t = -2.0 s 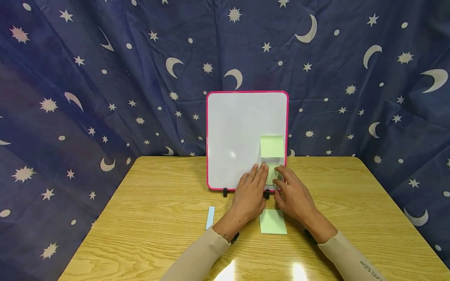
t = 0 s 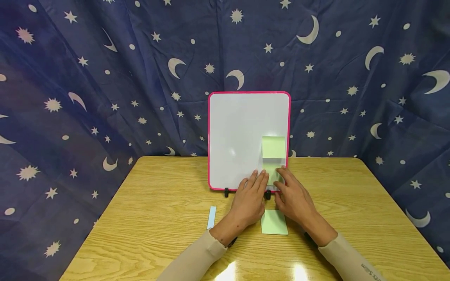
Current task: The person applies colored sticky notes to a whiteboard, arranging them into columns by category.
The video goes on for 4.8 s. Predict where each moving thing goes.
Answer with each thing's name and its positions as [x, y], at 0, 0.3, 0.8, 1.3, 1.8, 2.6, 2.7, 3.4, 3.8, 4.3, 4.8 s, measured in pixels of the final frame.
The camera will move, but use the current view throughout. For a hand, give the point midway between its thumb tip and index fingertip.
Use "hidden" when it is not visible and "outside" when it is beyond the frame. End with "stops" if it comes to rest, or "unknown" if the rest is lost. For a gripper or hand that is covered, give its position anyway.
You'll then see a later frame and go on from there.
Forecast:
left hand: [264, 187] [263, 190] [254, 194] [242, 197] [237, 198] [228, 203] [228, 203] [224, 206] [221, 209] [216, 214] [212, 217]
right hand: [276, 188] [275, 189] [274, 190] [273, 192] [268, 193] [250, 198] [249, 198] [241, 201] [237, 202] [231, 205] [225, 208]

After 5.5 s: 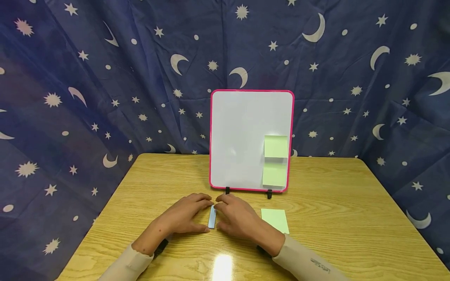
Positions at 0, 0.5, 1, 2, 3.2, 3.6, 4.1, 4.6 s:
right hand: [215, 216] [210, 225] [211, 226] [211, 226] [211, 223] [211, 219] [210, 212] [211, 210]

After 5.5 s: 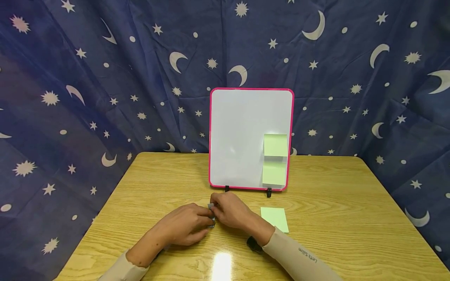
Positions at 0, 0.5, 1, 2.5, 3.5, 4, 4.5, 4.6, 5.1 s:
narrow blue sticky note: [211, 206] [212, 207] [212, 206] [212, 202] [212, 201] [213, 193] [212, 189] [211, 188] [212, 180]
right hand: [210, 208] [212, 209] [214, 207] [214, 200] [214, 198] [212, 194] [212, 190] [212, 188] [213, 182]

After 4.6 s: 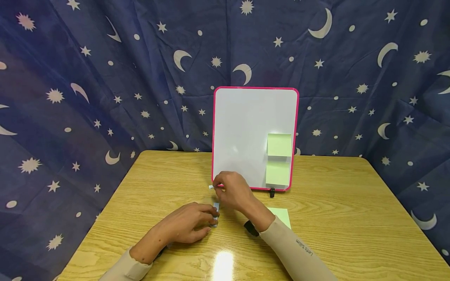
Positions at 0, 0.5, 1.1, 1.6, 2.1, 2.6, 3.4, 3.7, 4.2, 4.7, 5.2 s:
narrow blue sticky note: [214, 187] [215, 179] [221, 168] [224, 162] [228, 156] [230, 153] [236, 146] [237, 144] [238, 142] stops
right hand: [215, 188] [216, 181] [222, 171] [225, 164] [229, 159] [231, 155] [236, 148] [238, 147] [239, 145] stops

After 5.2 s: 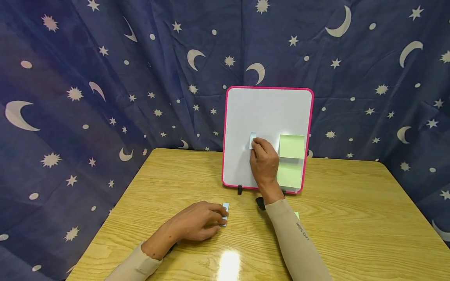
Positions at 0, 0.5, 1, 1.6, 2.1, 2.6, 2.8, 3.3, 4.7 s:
left hand: [223, 225] [222, 225] [223, 225] [222, 225] [223, 225] [222, 225] [222, 225] [223, 225] [235, 202]
right hand: [252, 143] [252, 144] [252, 145] [252, 145] [250, 148] [250, 151] [251, 152] [253, 155] [254, 158]

